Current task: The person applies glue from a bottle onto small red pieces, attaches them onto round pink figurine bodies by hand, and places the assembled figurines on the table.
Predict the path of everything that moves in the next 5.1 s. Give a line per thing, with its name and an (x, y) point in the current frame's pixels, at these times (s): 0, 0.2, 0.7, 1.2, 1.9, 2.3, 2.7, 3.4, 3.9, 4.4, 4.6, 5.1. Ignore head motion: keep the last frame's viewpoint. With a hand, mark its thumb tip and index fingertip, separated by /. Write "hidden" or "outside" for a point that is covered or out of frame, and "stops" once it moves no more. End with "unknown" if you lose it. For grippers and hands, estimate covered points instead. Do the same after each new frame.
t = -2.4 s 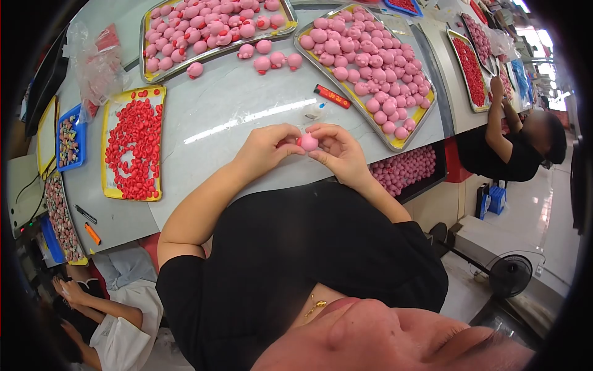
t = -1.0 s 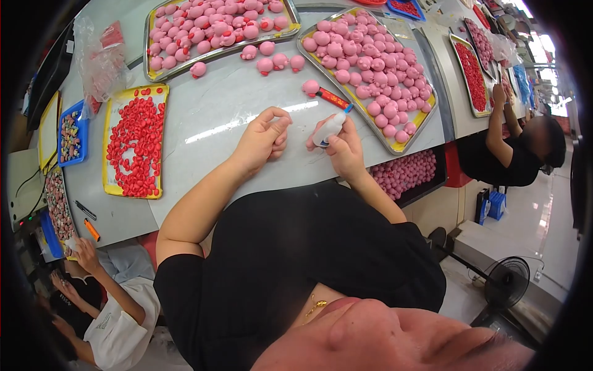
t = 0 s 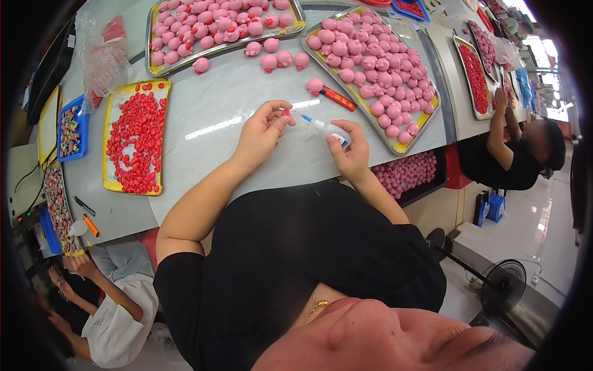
glue bottle with blue nozzle: (334, 134) (331, 136) (328, 136) (330, 138) (332, 138) (334, 137) (337, 134) (321, 116) stops
round pink figurine body: hidden hidden hidden hidden hidden hidden hidden (364, 92) (376, 111) (321, 143) (319, 141) (313, 147)
small red piece: (286, 113) (288, 114) (289, 117) (291, 120) (291, 120) (292, 120) (292, 120) (289, 117) (292, 118) (305, 136) (307, 140) (305, 147)
right hand: (328, 139)/(334, 124) (325, 140)/(333, 124) (322, 141)/(330, 125) (324, 140)/(331, 126) (328, 139)/(332, 128) (329, 138)/(334, 127) (332, 135)/(338, 123) (359, 96)/(364, 82) (381, 110)/(374, 94) (323, 152)/(323, 131) (319, 151)/(320, 130) (317, 149)/(313, 138)

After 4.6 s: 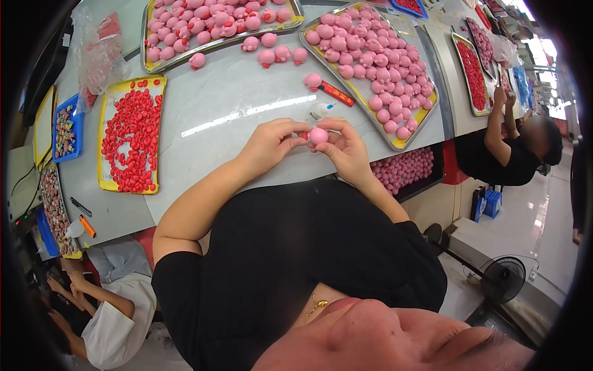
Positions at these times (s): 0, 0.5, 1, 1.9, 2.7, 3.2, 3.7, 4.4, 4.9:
glue bottle with blue nozzle: (320, 111) (320, 111) (320, 111) (320, 111) (317, 115) (325, 113) (331, 122) (338, 121) (331, 127)
round pink figurine body: (318, 136) (312, 142) (318, 138) (268, 75) stops
small red piece: (306, 135) (304, 143) (309, 137) (271, 83) stops
small red piece: hidden hidden hidden hidden (305, 131) hidden hidden (284, 106) (288, 111)
handful of small red pieces: hidden hidden hidden (263, 129) hidden hidden hidden (269, 113) (272, 117)
left hand: (303, 141)/(309, 128) (302, 144)/(302, 123) (306, 142)/(310, 130) (273, 111)/(281, 103) (258, 95)/(267, 99) (305, 137)/(298, 130) (288, 113)/(288, 116) (286, 111)/(287, 99) (289, 116)/(292, 104)
right hand: (319, 147)/(319, 125) (316, 145)/(312, 134) (320, 149)/(324, 130) (321, 125)/(335, 102) (312, 123)/(319, 110) (319, 121)/(327, 109) (322, 126)/(327, 116) (329, 128)/(338, 118) (321, 130)/(334, 122)

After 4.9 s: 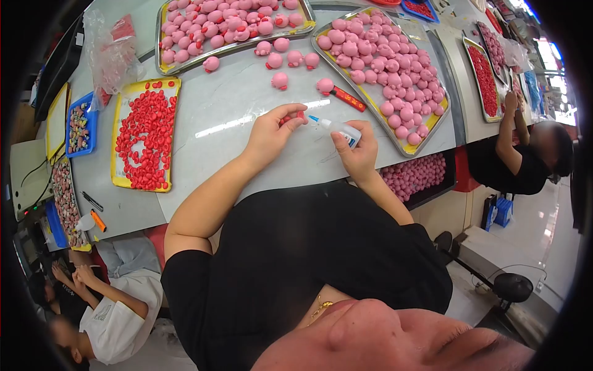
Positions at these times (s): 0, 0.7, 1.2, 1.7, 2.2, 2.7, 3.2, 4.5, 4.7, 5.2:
glue bottle with blue nozzle: (342, 132) (341, 133) (343, 133) (348, 129) (335, 112) stops
round pink figurine body: hidden hidden hidden hidden (389, 109) (390, 102) (328, 132) (326, 141) (324, 137) (318, 151)
small red piece: (300, 115) (301, 118) (302, 118) (299, 114) (298, 113) (301, 117) (311, 130) (315, 141) (313, 135) (311, 157)
handful of small red pieces: (284, 121) hidden hidden hidden (283, 118) (287, 122) hidden hidden (294, 135) (295, 145)
left hand: (301, 120)/(304, 108) (300, 123)/(304, 111) (301, 124)/(305, 111) (298, 120)/(302, 107) (297, 118)/(301, 107) (301, 122)/(305, 111) (310, 137)/(315, 123) (312, 148)/(315, 135) (312, 143)/(312, 132) (313, 163)/(323, 138)
right hand: (332, 134)/(345, 127) (331, 135)/(344, 128) (333, 135)/(347, 128) (339, 131)/(348, 125) (347, 116)/(358, 106) (385, 106)/(397, 97) (324, 143)/(329, 121) (325, 153)/(325, 132) (325, 149)/(325, 128) (323, 155)/(315, 140)

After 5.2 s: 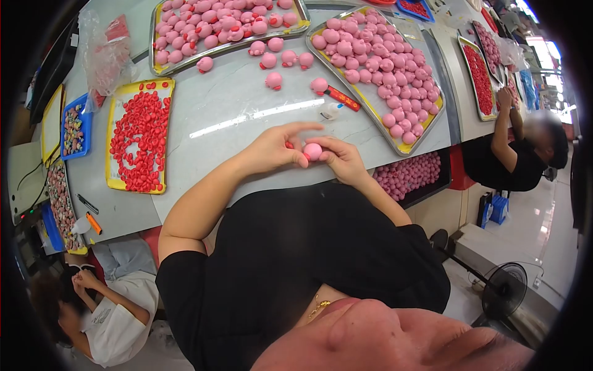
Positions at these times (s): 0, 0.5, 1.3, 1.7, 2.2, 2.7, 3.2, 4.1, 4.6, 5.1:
glue bottle with blue nozzle: (330, 111) (330, 111) (330, 111) (330, 111) (331, 111) (335, 130) (332, 126) (339, 136) stops
round pink figurine body: (312, 151) (312, 151) (314, 138) (296, 73) stops
small red piece: (306, 157) (304, 160) (306, 134) hidden hidden hidden hidden hidden hidden hidden
handful of small red pieces: (289, 146) (292, 146) (289, 135) hidden hidden hidden (274, 120) (276, 123) (278, 125) hidden
left hand: (308, 163)/(317, 138) (305, 160)/(322, 136) (304, 138)/(306, 130) (290, 114)/(297, 114) (303, 129)/(309, 138) (300, 125)/(308, 123) (292, 117)/(295, 110) (299, 128)/(295, 113) stops
right hand: (317, 155)/(309, 140) (315, 156)/(308, 144) (317, 150)/(317, 127) (321, 148)/(316, 133) (326, 123)/(339, 103) (329, 138)/(331, 120) (325, 138)/(333, 121) (331, 138)/(342, 130) stops

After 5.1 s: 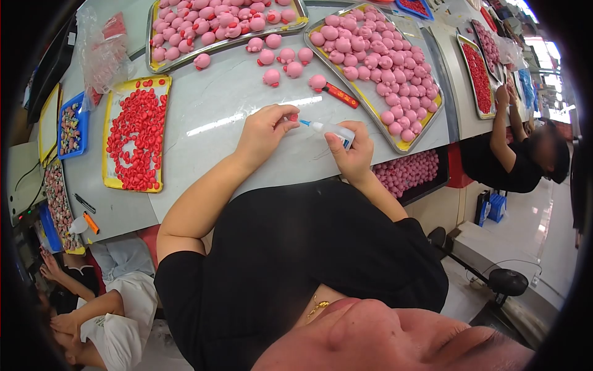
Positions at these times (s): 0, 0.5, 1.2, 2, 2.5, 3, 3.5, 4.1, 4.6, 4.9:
glue bottle with blue nozzle: (335, 134) (337, 133) (329, 105) (322, 107) stops
round pink figurine body: hidden hidden hidden (362, 118) (343, 126) (320, 136) (312, 148) (310, 146) (317, 137) (310, 126)
small red piece: (293, 117) (291, 116) (289, 116) (298, 120) (299, 124) (302, 131) (317, 151) (316, 147) (303, 131) (284, 110)
left hand: (297, 125)/(295, 112) (296, 123)/(294, 111) (294, 124)/(292, 110) (299, 130)/(299, 117) (302, 135)/(303, 120) (305, 139)/(307, 126) (304, 153)/(306, 129) (305, 151)/(315, 127) (304, 142)/(304, 126) (302, 127)/(299, 128)
right hand: (325, 135)/(340, 127) (326, 135)/(340, 128) (321, 111)/(334, 97) (360, 121)/(362, 103) (337, 133)/(339, 114) (318, 145)/(320, 124) (315, 150)/(308, 136) (313, 146)/(305, 134) (313, 147)/(316, 126) (313, 142)/(315, 121)

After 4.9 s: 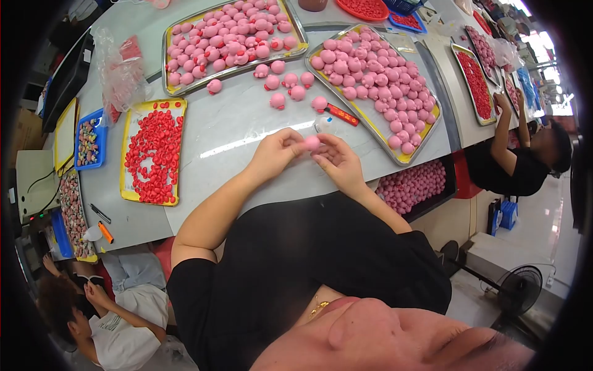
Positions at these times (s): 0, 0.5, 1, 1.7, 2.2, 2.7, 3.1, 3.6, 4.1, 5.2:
glue bottle with blue nozzle: (322, 124) (322, 124) (322, 130) (330, 136) (333, 135) (338, 137) (341, 142) (335, 144) (334, 145) (341, 133)
round pink figurine body: (311, 143) (230, 82) stops
small red piece: (290, 130) (262, 100) (236, 74) stops
left hand: (306, 145)/(303, 146) (272, 121)/(275, 113) (288, 128)/(299, 127) (293, 132)/(301, 128) (291, 131)/(297, 124) (297, 136)/(297, 126) stops
right hand: (317, 158)/(317, 138) (327, 145)/(334, 127) (319, 137)/(322, 123) (326, 141)/(325, 127) (329, 143)/(331, 126) (337, 144)/(339, 133) (336, 143)/(343, 137) (327, 146)/(338, 140) (326, 147)/(337, 141) (336, 137)/(344, 131)

